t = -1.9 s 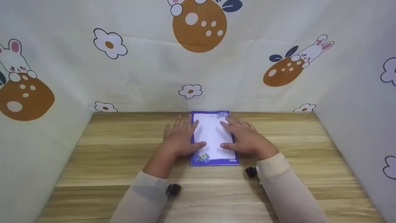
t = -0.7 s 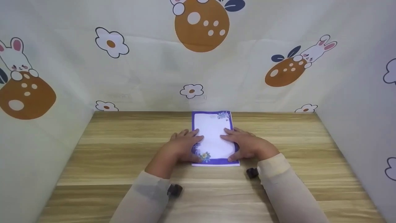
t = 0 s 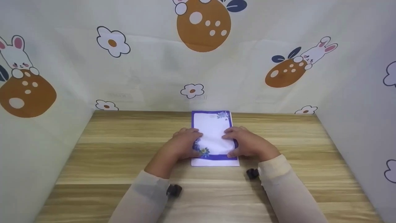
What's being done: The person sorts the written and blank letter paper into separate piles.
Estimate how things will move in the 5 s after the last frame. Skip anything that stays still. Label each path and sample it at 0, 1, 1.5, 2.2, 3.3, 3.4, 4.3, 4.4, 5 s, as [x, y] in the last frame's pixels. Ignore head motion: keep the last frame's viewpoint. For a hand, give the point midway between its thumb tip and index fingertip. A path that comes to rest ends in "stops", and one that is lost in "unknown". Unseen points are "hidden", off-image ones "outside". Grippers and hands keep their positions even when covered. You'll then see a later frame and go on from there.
purple-bordered floral letter paper: [213, 134] [213, 134] [227, 130] [259, 134] [264, 139] stops
left hand: [201, 146] [190, 129] [202, 129] [235, 132] [241, 138] [241, 137] [224, 128] [218, 127] [192, 126]
right hand: [221, 149] [232, 126] [245, 126] [278, 130] [284, 136] [284, 136] [263, 127] [257, 126] [236, 128]

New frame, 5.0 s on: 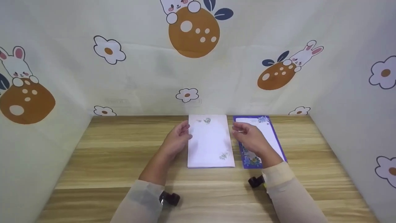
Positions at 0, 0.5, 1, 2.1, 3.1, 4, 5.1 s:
blank white floral letter paper: [210, 140] [210, 140] [210, 140] [209, 139] [209, 139] [216, 138] [262, 139]
left hand: [188, 130] [195, 140] [200, 155] [197, 152] [197, 148] [195, 138] [242, 144]
right hand: [230, 130] [222, 143] [218, 156] [221, 151] [222, 150] [234, 139] [281, 142]

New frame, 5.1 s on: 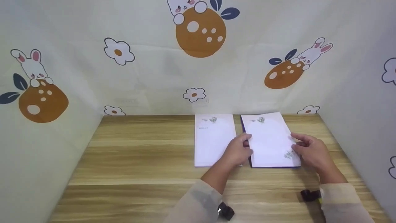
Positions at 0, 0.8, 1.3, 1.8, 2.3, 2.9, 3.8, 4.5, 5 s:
left hand: [249, 144] [244, 140] [218, 132] [196, 129] [193, 135] [205, 150] [205, 151] [198, 141] [191, 137]
right hand: [289, 142] [282, 140] [252, 131] [233, 127] [230, 135] [226, 150] [227, 151] [232, 141] [227, 138]

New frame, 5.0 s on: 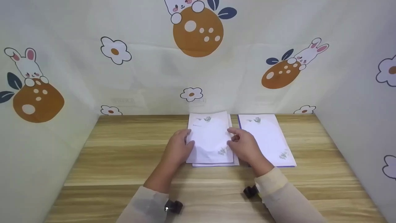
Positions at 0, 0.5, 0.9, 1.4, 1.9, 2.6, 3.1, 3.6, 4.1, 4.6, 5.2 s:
written white floral letter paper: [209, 137] [180, 140] [165, 139] [161, 140] stops
left hand: [189, 137] [160, 141] [145, 142] [143, 145] [145, 137] [191, 132] [198, 136] [204, 148] [204, 155] [203, 153] [200, 150]
right hand: [225, 137] [196, 138] [181, 140] [174, 144] [175, 143] [219, 133] [228, 135] [224, 148] [225, 154] [225, 151] [226, 150]

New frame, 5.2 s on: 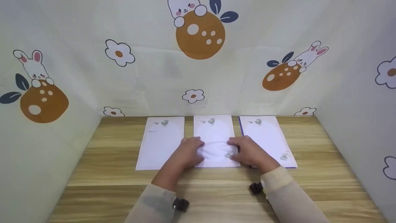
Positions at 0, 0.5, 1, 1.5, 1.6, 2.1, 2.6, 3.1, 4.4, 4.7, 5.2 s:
blank white floral letter paper: [215, 139] [215, 139] [229, 138] [256, 139] [261, 139] [268, 141] stops
left hand: [201, 151] [199, 142] [213, 143] [240, 147] [243, 148] [252, 150] [252, 148] [234, 138] [200, 144] [204, 154] [203, 155]
right hand: [227, 151] [231, 141] [245, 140] [273, 141] [277, 141] [287, 144] [283, 142] [260, 135] [226, 144] [224, 156] [225, 154]

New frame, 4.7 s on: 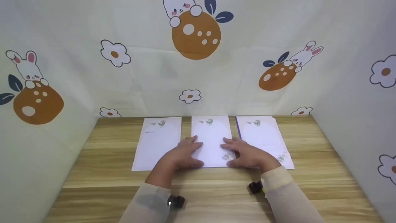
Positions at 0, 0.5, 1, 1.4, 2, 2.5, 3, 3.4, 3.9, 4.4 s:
blank white floral letter paper: [213, 141] [212, 140] [212, 139] [212, 141] [216, 138] [234, 136] [255, 138] [264, 139] stops
left hand: [201, 155] [200, 156] [197, 153] [198, 151] [199, 142] [216, 144] [236, 147] [248, 150] [249, 152] [246, 148]
right hand: [221, 156] [222, 154] [223, 151] [224, 150] [231, 141] [249, 140] [270, 139] [281, 138] [280, 140] [274, 139]

